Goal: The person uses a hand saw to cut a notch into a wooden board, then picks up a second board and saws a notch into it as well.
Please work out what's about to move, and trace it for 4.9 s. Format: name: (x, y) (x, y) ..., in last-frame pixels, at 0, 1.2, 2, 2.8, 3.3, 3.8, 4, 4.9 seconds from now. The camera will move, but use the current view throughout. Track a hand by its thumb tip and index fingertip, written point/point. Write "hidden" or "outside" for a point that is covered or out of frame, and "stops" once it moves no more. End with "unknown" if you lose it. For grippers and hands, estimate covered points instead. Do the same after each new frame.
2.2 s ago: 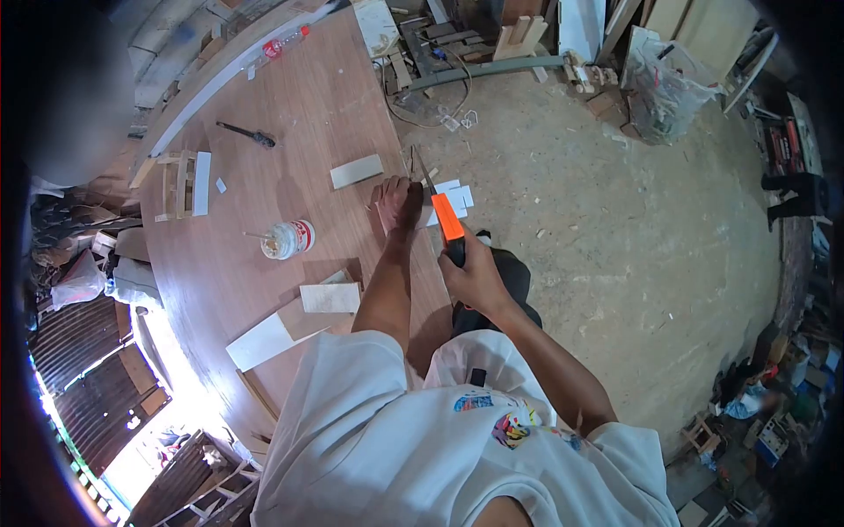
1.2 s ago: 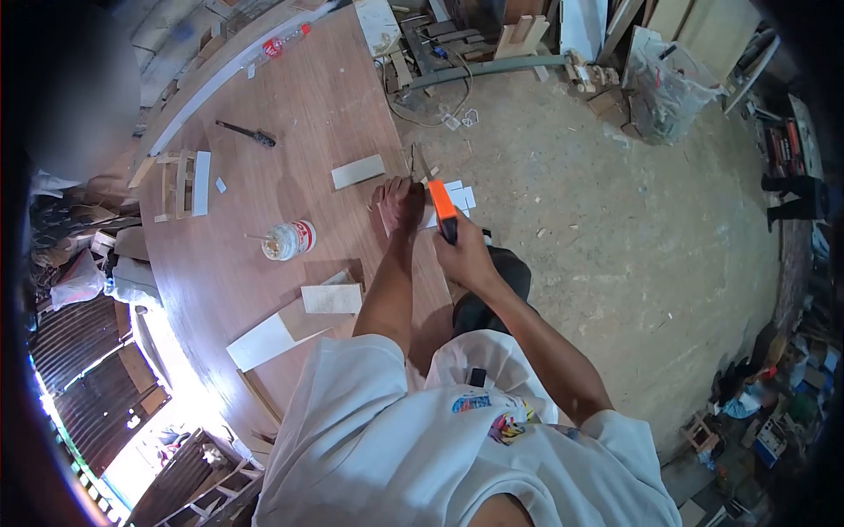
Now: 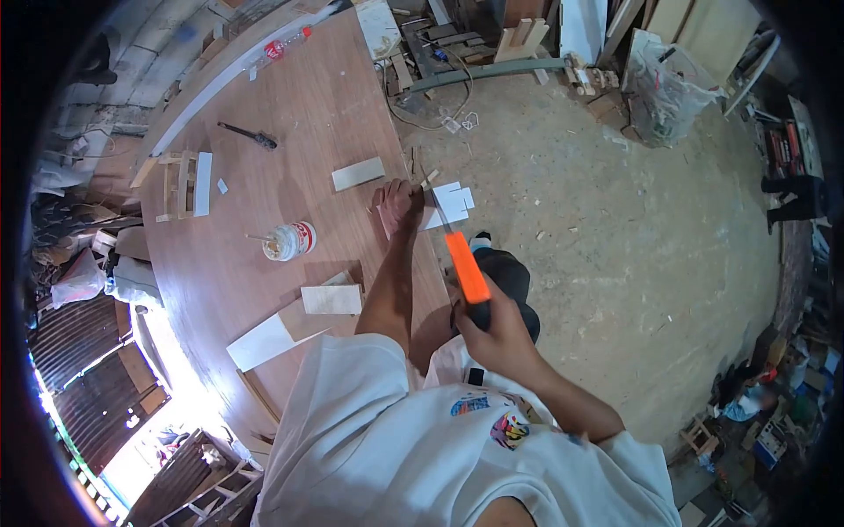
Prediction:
hand saw with orange and black handle: (464, 263) (450, 212) (448, 202) (434, 187) (438, 201) (438, 198) (451, 219) (439, 190)
right hand: (460, 304)/(457, 284) (444, 245)/(449, 234) (445, 243)/(447, 226) (429, 221)/(435, 207) (436, 233)/(436, 223) (436, 227)/(440, 220) (448, 264)/(450, 251) (440, 219)/(442, 216)

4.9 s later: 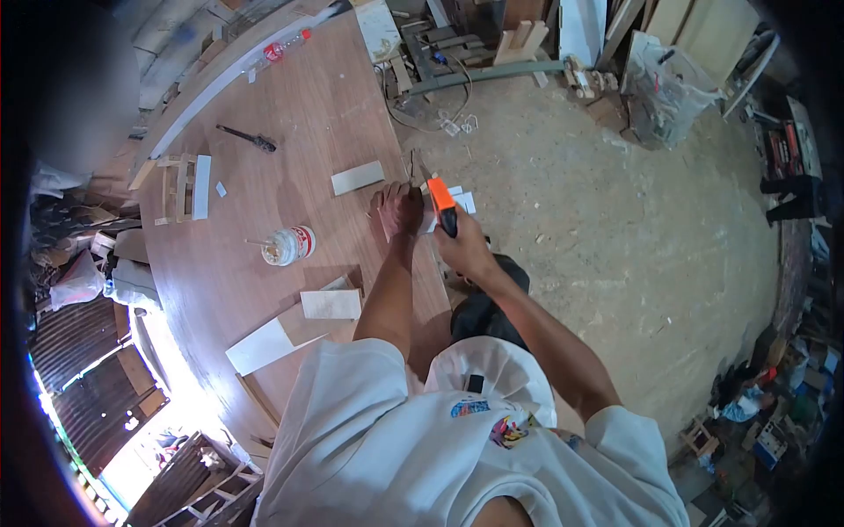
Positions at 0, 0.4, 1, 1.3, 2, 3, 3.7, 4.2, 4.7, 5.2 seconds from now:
hand saw with orange and black handle: (439, 195) (454, 215) (434, 202) (445, 209) (465, 231) (472, 247) (450, 221) (463, 242) (450, 206) (445, 176)
right hand: (440, 224)/(443, 221) (451, 247)/(454, 239) (430, 239)/(431, 225) (442, 253)/(445, 242) (462, 266)/(464, 252) (463, 295)/(463, 280) (450, 261)/(450, 251) (459, 280)/(462, 263) (442, 239)/(446, 233) (424, 182)/(433, 184)

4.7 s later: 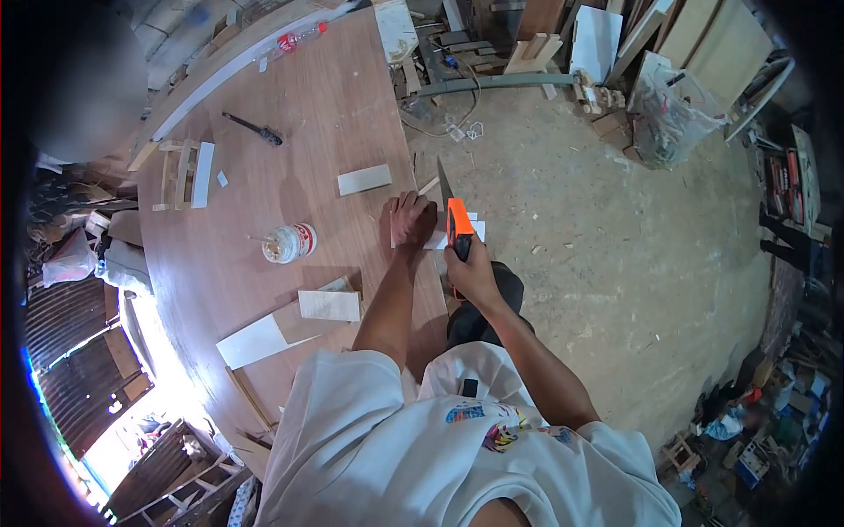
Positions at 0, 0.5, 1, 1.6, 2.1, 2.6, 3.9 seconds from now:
hand saw with orange and black handle: (458, 217) (456, 187) (431, 165) (426, 154) (437, 167) (446, 156) (437, 179)
small thin wooden board: (394, 232) (393, 229) (380, 220) stops
left hand: (428, 206)/(426, 208) (426, 198)/(422, 201) (414, 186)/(409, 183) (418, 188)/(413, 187) (414, 189)/(410, 192) (413, 189)/(410, 190) (420, 190)/(414, 186)
right hand: (448, 250)/(452, 244) (435, 191)/(443, 194) (418, 174)/(424, 175) (417, 176)/(420, 169) (432, 188)/(433, 187) (436, 175)/(440, 169) (429, 190)/(431, 188)

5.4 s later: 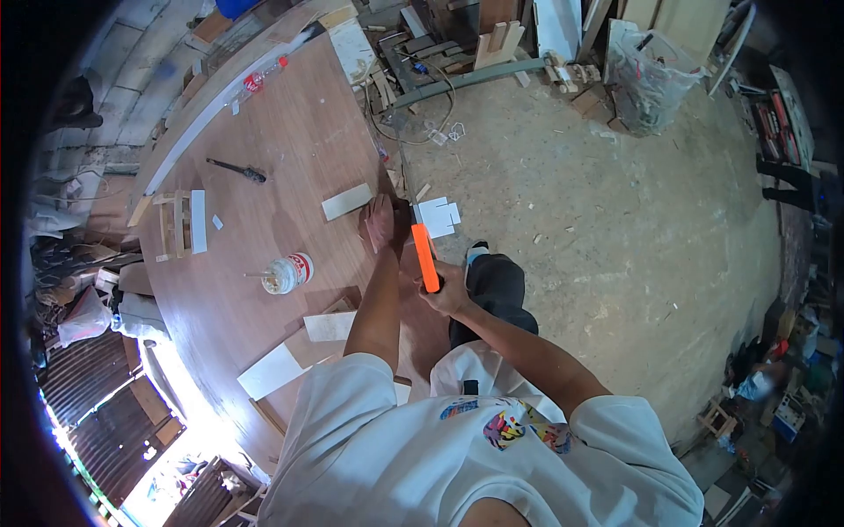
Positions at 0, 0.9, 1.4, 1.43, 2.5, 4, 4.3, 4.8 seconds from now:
hand saw with orange and black handle: (423, 253) (498, 210) (506, 205) (505, 203) (429, 218) (388, 159) (397, 181) (405, 179)
right hand: (421, 285)/(425, 281) (488, 244)/(491, 242) (493, 245)/(500, 217) (493, 246)/(499, 217) (422, 272)/(421, 240) (383, 190)/(387, 184) (393, 202)/(397, 199) (395, 202)/(399, 198)

